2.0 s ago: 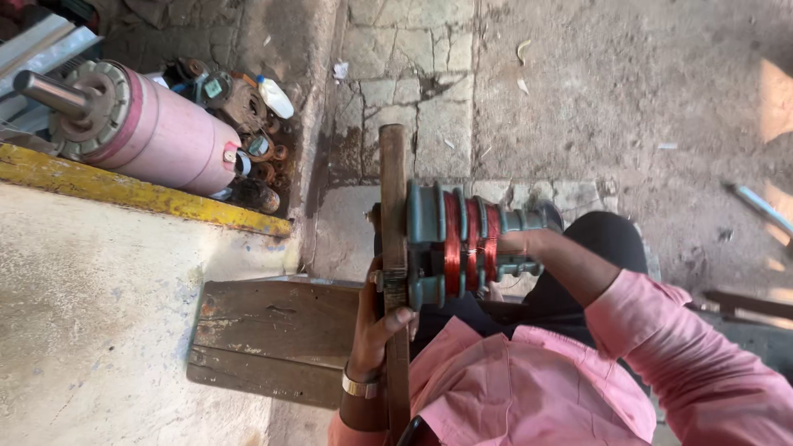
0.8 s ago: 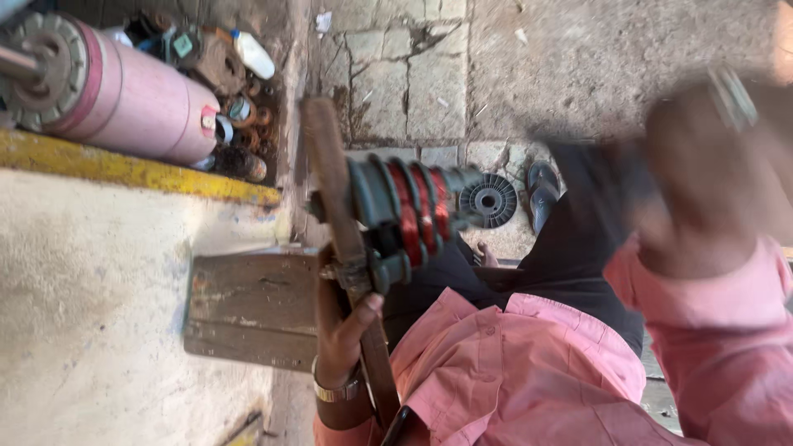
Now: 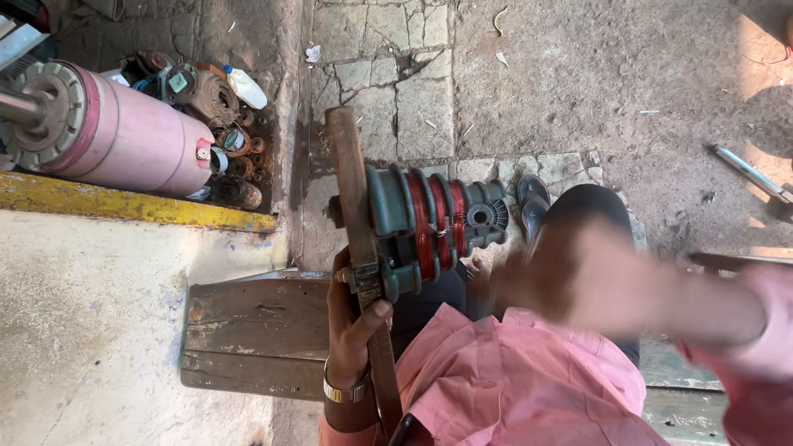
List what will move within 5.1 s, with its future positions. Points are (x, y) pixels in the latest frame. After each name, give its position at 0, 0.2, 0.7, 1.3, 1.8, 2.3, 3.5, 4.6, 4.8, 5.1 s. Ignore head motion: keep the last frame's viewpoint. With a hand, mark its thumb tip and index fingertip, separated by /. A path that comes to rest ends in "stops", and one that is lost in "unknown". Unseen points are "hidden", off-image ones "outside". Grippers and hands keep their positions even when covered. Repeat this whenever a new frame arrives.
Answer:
stepped coil winding former with wooden handle and copper coils: (394, 238) (406, 248) (388, 244) (399, 243) (416, 255) (397, 248) (400, 251) (418, 241) (430, 252) (410, 244)
small dark cloth wire guide: (452, 125) (432, 115) (463, 354) (433, 328) (455, 320) (488, 309) hidden (509, 156) (443, 113) (410, 327)
left hand: (386, 301)/(367, 244) (391, 315)/(371, 248) (374, 312)/(359, 249) (380, 314)/(366, 248) (393, 327)/(378, 253) (382, 318)/(361, 250) (382, 325)/(373, 250) (407, 301)/(381, 243) (413, 313)/(393, 249) (392, 313)/(380, 248)
right hand: (505, 277)/(493, 278) (455, 122)/(441, 113) (493, 343)/(482, 334) (449, 329)/(455, 325) (413, 169)/(411, 170) (513, 292)/(490, 283) (410, 222)/(403, 219) (525, 172)/(515, 162) (449, 115)/(451, 118) (433, 319)/(438, 318)

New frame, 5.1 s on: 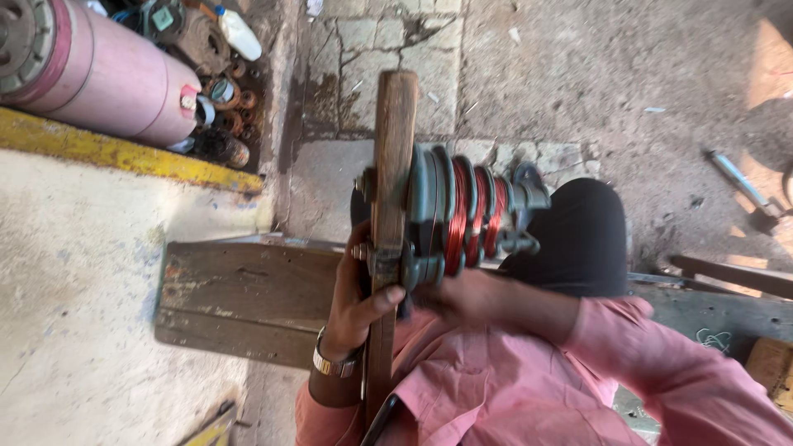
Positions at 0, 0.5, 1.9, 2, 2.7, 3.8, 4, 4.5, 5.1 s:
stepped coil winding former with wooden handle and copper coils: (421, 221) (432, 231) (395, 228) (395, 224) (424, 236) (376, 191) (384, 207) (387, 205) (421, 229)
small dark cloth wire guide: (406, 305) (513, 105) (415, 74) (432, 34) outside (414, 357) (510, 162) (402, 358) hidden
left hand: (398, 292)/(386, 221) (415, 294)/(394, 226) (380, 295)/(352, 226) (376, 285)/(340, 218) (391, 293)/(378, 221) (367, 264)/(338, 204) (370, 269)/(344, 203) (369, 281)/(344, 204) (395, 298)/(381, 213)
right hand: (431, 299)/(435, 298) (560, 105)/(523, 115) (431, 86)/(420, 88) (456, 41)/(444, 35) outside (440, 335)/(444, 328) (552, 179)/(515, 175) (434, 343)/(432, 331) (428, 273)/(429, 263)

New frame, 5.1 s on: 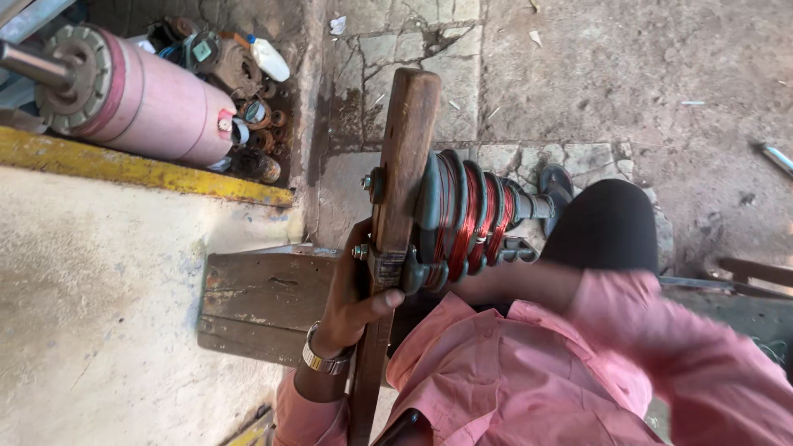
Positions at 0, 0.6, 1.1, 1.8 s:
stepped coil winding former with wooden handle and copper coils: (425, 229) (435, 229) (423, 217) (404, 229)
small dark cloth wire guide: hidden hidden (515, 82) (445, 58)
left hand: (399, 295)/(389, 216) (407, 296)/(392, 215) (409, 281)/(384, 215) (390, 293)/(368, 228)
right hand: (441, 273)/(442, 264) (459, 150)/(456, 139) (542, 114)/(523, 106) (468, 84)/(456, 73)

